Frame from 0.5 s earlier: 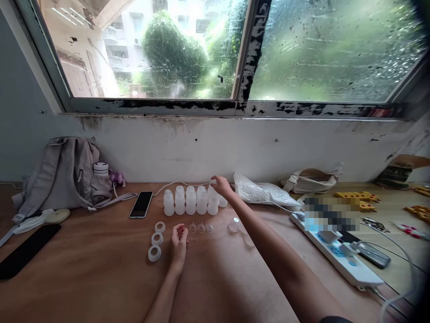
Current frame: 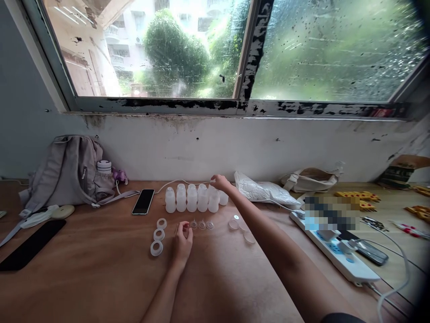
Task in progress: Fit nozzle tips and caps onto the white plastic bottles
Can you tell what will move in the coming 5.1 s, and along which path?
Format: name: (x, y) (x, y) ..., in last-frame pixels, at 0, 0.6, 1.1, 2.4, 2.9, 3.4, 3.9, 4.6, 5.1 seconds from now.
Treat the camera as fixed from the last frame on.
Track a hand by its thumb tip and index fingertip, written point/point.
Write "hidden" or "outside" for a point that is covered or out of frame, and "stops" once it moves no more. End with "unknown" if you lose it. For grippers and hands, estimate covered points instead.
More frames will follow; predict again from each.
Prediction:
white screw collar ring: (162, 223) (162, 223) hidden (202, 241) (205, 243) stops
clear silicone nozzle tip: (210, 224) (210, 224) (210, 226) (206, 239) stops
left hand: (190, 228)/(190, 225) (181, 231)/(177, 220) (187, 234)/(186, 223) (205, 244)/(206, 231) (209, 246)/(210, 232) (206, 243)/(209, 231) (207, 241)/(209, 235) (206, 243)/(207, 242) (205, 240)/(207, 236)
right hand: (210, 181)/(210, 178) (217, 223)/(213, 217) (212, 234)/(212, 220) (211, 243)/(204, 232) (211, 238)/(211, 233) (209, 239)/(208, 236) (210, 238)/(206, 236) (208, 242)/(206, 244) (209, 239)/(207, 238)

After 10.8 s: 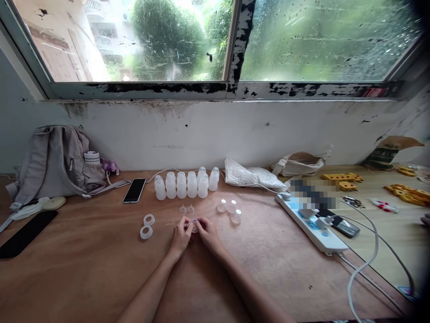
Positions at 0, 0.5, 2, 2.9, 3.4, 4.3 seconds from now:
left hand: (194, 223)/(193, 226) (194, 224)/(192, 227) (194, 225)/(192, 220) (191, 220)/(192, 217) (194, 223)/(192, 218) (194, 232)/(195, 227)
right hand: (196, 221)/(192, 221) (195, 223)/(193, 223) (197, 225)/(196, 221) (199, 217)/(198, 214) (197, 221)/(198, 222) (199, 217)/(199, 222)

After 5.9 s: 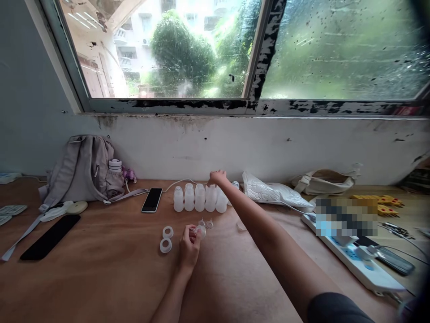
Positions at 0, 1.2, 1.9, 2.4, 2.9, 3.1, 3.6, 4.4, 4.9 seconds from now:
white screw collar ring: (200, 232) (215, 241) (219, 241) (213, 238) (202, 229) (203, 229) (203, 232) (201, 234) (196, 238)
clear silicone nozzle tip: (202, 229) (212, 238) (216, 239) (209, 233) (197, 227) (198, 228) (198, 232) (195, 234) hidden
white plastic bottle body: hidden (231, 261) (235, 264) (228, 260) (217, 233) (219, 231) (221, 236) (218, 238) (213, 241)
left hand: (199, 229)/(198, 230) (213, 236)/(215, 234) (219, 241)/(221, 236) (220, 244)/(215, 232) (202, 228)/(199, 223) (201, 226)/(201, 223) (202, 230)/(203, 229) (201, 231)/(203, 230) (197, 229)/(198, 239)
right hand: (208, 185)/(211, 179) (219, 244)/(215, 236) (221, 243)/(215, 236) (228, 228)/(215, 235) (222, 237)/(221, 228) (223, 239)/(223, 225) (226, 246)/(224, 231) (223, 244)/(223, 233) (218, 253)/(218, 237)

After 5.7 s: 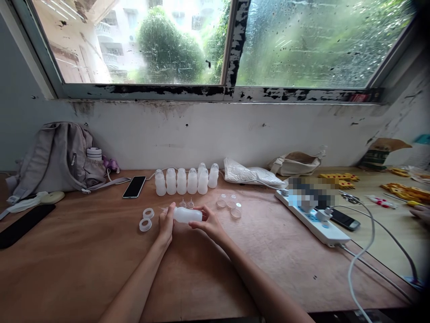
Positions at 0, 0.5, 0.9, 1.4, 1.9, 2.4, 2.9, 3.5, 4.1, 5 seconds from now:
white screw collar ring: (174, 214) (180, 216) (175, 216) (182, 211) (178, 213) (172, 216) (172, 214) (175, 215) (176, 215) (176, 198)
clear silicone nozzle tip: hidden hidden hidden (176, 209) (173, 211) (167, 213) (167, 209) (169, 208) (170, 208) (175, 191)
white plastic bottle body: (189, 215) (194, 218) (190, 217) (197, 218) (191, 218) (186, 220) (185, 221) (186, 227) (188, 227) (181, 212)
left hand: (174, 205)/(176, 213) (181, 207)/(181, 216) (176, 207)/(177, 217) (182, 207)/(179, 206) (179, 205)/(178, 203) (174, 204)/(170, 202) (178, 205)/(172, 203) (180, 208)/(179, 208) (181, 209)/(179, 210) (182, 206)/(183, 203)
right hand: (191, 222)/(194, 211) (200, 206)/(199, 217) (194, 217)/(194, 211) (201, 207)/(194, 218) (195, 215)/(196, 216) (189, 217)/(189, 216) (183, 226)/(186, 221) (184, 234)/(183, 230) (189, 232)/(186, 234) (209, 206)/(208, 201)

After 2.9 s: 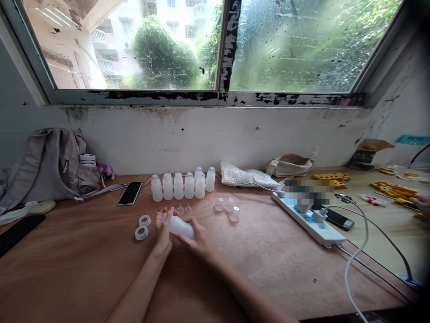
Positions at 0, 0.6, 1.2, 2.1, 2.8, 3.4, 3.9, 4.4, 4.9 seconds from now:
white screw collar ring: (169, 222) (172, 223) (173, 223) (173, 204) (198, 212) (202, 216) (204, 221) (203, 231) (201, 233)
clear silicone nozzle tip: (163, 216) (166, 216) (167, 215) (171, 197) (202, 208) (207, 213) (210, 219) (209, 231) (206, 233)
white plastic bottle body: (182, 229) (184, 235) (186, 235) (178, 218) (186, 223) (188, 223) (189, 226) (189, 231) (188, 233)
clear dome cap: (234, 214) (234, 214) (234, 214) (234, 214) (221, 205) (211, 211) (211, 219) (210, 231) (207, 233)
left hand: (175, 211)/(169, 209) (178, 214)/(176, 215) (178, 216)/(176, 217) (179, 213)/(180, 209) (190, 220)/(186, 214) (190, 221)/(187, 217) (192, 224)/(189, 219) (185, 217)/(188, 222) (180, 217)/(183, 227)
right hand: (181, 234)/(184, 228) (182, 243)/(181, 238) (186, 240)/(183, 242) (206, 212)/(205, 207) (224, 201)/(224, 199) (210, 207)/(210, 204) (213, 205)/(209, 210) (205, 209)/(200, 222) (201, 214)/(199, 224)

